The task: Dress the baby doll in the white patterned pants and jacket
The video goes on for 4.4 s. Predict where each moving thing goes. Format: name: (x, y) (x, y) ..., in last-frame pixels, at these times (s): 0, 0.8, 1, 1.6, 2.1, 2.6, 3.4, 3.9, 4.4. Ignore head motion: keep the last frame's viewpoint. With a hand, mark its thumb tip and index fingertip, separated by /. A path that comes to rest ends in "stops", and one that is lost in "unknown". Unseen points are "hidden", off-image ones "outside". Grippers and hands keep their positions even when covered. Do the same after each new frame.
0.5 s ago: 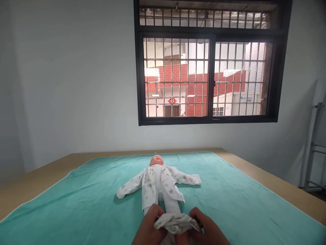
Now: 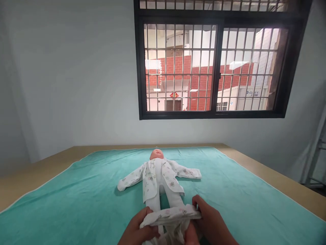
white patterned baby pants: (171, 222) (170, 231) (167, 228) (162, 226) (158, 215) (159, 213) (162, 220) (162, 217) (159, 216)
left hand: (157, 227)/(152, 224) (169, 207)/(172, 214) (167, 196)/(170, 205) (155, 190)/(160, 185) (157, 195)/(161, 198) (156, 191)/(156, 192) (165, 215)/(167, 203) (160, 214)/(159, 198) (152, 199)/(152, 194)
right hand: (196, 213)/(196, 212) (196, 213)/(185, 199) (179, 234)/(171, 206) (168, 210)/(164, 204) (159, 202)/(154, 198) unknown

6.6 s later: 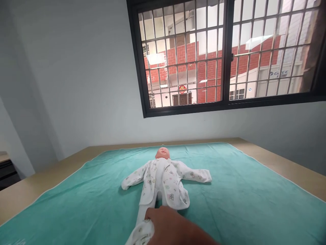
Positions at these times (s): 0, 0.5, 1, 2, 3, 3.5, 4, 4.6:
white patterned baby pants: (141, 234) (143, 227) (149, 223) (157, 223) (156, 225) (159, 222) (159, 216) (160, 214)
right hand: outside/(145, 224) outside/(145, 225) (152, 225)/(150, 206) (186, 169)/(187, 174) (166, 215)/(163, 218) (163, 196)/(167, 195) (164, 190)/(168, 193) (185, 193)/(181, 185)

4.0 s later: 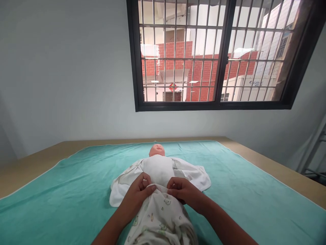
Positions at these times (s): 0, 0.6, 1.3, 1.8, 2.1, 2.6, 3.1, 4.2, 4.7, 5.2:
white patterned baby pants: (160, 219) (158, 216) (162, 216) (160, 190) (160, 194) (161, 199) (164, 200) (164, 210) stops
left hand: (154, 184)/(148, 185) (142, 186)/(142, 183) (145, 189)/(147, 171) (146, 168)/(147, 170) (147, 171)/(146, 172) (145, 176)/(145, 170) (146, 175)/(144, 173) (142, 196)/(149, 186) (146, 189)/(145, 185) (147, 182)/(144, 180)
right hand: (167, 191)/(170, 193) (185, 191)/(181, 183) (178, 187)/(172, 170) (173, 166)/(169, 166) (172, 169)/(172, 167) (171, 170)/(170, 175) (173, 176)/(171, 173) (180, 191)/(171, 178) (175, 180)/(171, 177) (173, 174)/(170, 176)

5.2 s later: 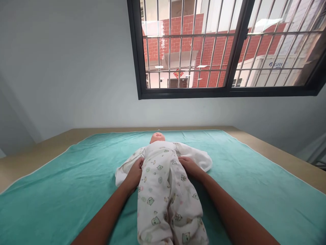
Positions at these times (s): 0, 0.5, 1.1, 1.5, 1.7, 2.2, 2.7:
white patterned baby pants: (167, 195) (169, 196) (172, 195) (171, 194) (171, 194) (170, 190) (171, 189)
left hand: (150, 168)/(147, 166) (150, 165)/(147, 166) (151, 165)/(148, 164) (148, 164)/(148, 162) (149, 159)/(149, 160) (147, 157)/(144, 163) (147, 156)/(146, 160)
right hand: (176, 162)/(173, 164) (177, 159)/(173, 162) (178, 159)/(178, 160) (179, 154)/(177, 156) (177, 156)/(178, 157) (172, 148)/(174, 151) (172, 150)/(173, 151)

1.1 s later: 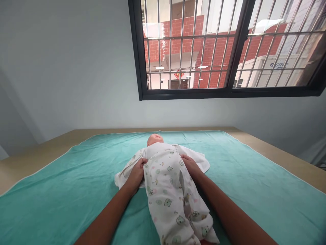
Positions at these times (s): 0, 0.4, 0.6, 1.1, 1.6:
left hand: (152, 166)/(149, 165) (149, 165)/(149, 163) (150, 160)/(150, 161) (148, 158)/(145, 164) (148, 157)/(147, 161)
right hand: (179, 160)/(179, 161) (180, 155)/(178, 156) (178, 157)/(179, 158) (173, 149)/(175, 152) (173, 151)/(174, 152)

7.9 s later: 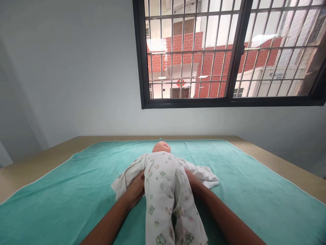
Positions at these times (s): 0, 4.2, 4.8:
white patterned baby pants: (169, 199) (162, 199) (161, 202)
left hand: (155, 177)/(157, 165) (150, 172)/(152, 168) (141, 169)/(142, 168)
right hand: (175, 175)/(174, 170) (170, 172)/(167, 168) (180, 167)/(178, 167)

